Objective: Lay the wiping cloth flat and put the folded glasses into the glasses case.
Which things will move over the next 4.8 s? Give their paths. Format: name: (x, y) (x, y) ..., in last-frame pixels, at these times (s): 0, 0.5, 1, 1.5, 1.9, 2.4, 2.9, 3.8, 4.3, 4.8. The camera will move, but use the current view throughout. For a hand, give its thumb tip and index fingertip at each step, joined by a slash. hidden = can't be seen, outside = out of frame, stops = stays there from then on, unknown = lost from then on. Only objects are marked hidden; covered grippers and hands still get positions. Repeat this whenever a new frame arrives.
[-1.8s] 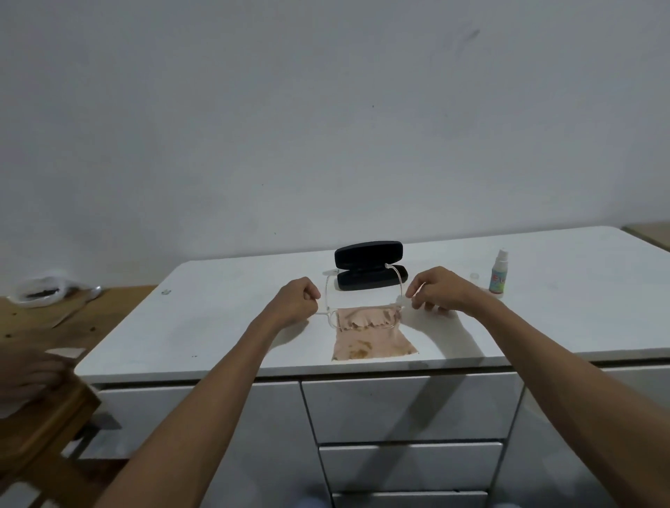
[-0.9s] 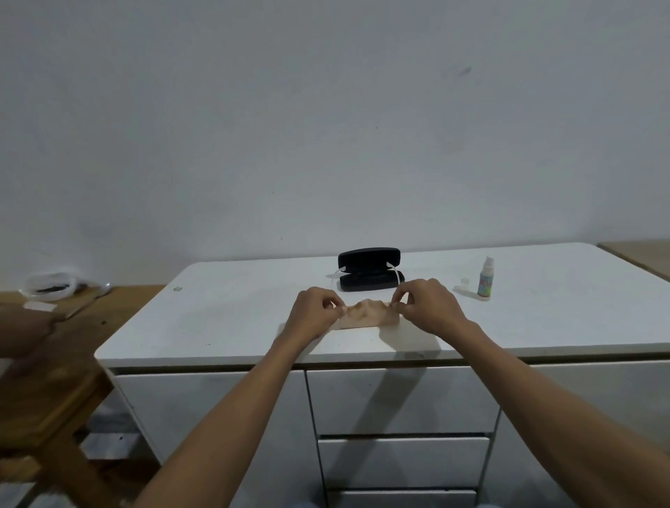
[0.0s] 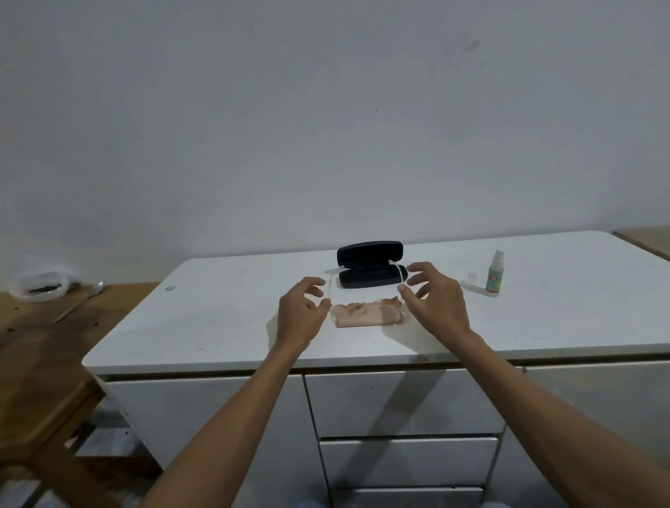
peach wiping cloth: (368, 313) (368, 313) (368, 313) (368, 313) (364, 316) (366, 311) (368, 264) (366, 275) stops
clear-framed glasses: (367, 296) (368, 294) (369, 295) (364, 304) (364, 306) (368, 299) (371, 256) (367, 268) stops
left hand: (327, 301)/(325, 289) (331, 295)/(340, 286) (337, 301)/(352, 292) (329, 299)/(338, 290) (353, 329)/(350, 303) (349, 316)/(351, 295) (355, 272)/(357, 252) (344, 274)/(351, 263) (351, 279)/(353, 276) (350, 282)/(350, 282)
right hand: (400, 286)/(407, 273) (397, 284)/(397, 280) (394, 281)/(392, 277) (384, 293)/(373, 286) (375, 321)/(374, 296) (382, 313)/(374, 288) (384, 271)/(378, 246) (383, 275)/(379, 263) (385, 277)/(389, 272) (394, 277)/(390, 279)

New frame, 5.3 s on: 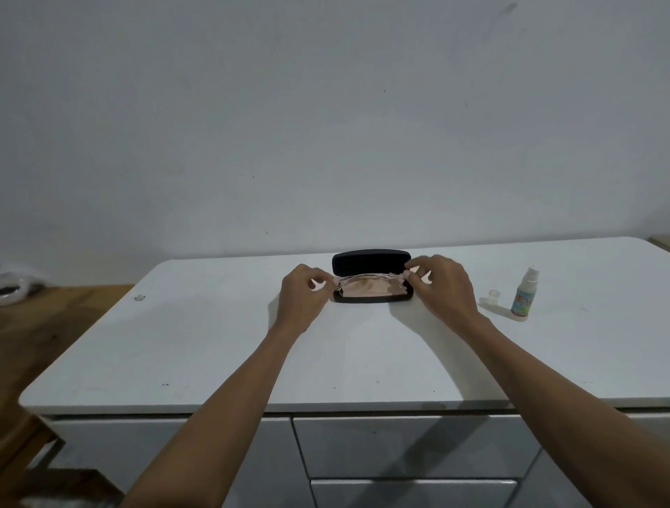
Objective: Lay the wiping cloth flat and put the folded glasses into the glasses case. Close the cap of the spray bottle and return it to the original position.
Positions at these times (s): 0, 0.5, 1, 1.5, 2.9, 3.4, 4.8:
black glasses case: (372, 275) (371, 278) (373, 287) (371, 280) (363, 251) stops
small spray bottle: (524, 294) (524, 294) (524, 294) (524, 294) (524, 294) (527, 293) (512, 283)
small clear bottle cap: (494, 296) (494, 296) (494, 296) (494, 296) (494, 296) (499, 295) (519, 261)
left hand: (336, 280)/(336, 281) (345, 253)/(345, 271) (343, 292)/(346, 277) (353, 297)/(345, 277) (441, 269)/(439, 251) (488, 303)/(504, 302) (500, 281)/(484, 264)
right hand: (407, 271)/(406, 267) (392, 251)/(391, 260) (397, 294)/(396, 283) (393, 292)/(398, 277) (467, 213)/(473, 199) (515, 291)/(530, 277) (504, 277)/(513, 285)

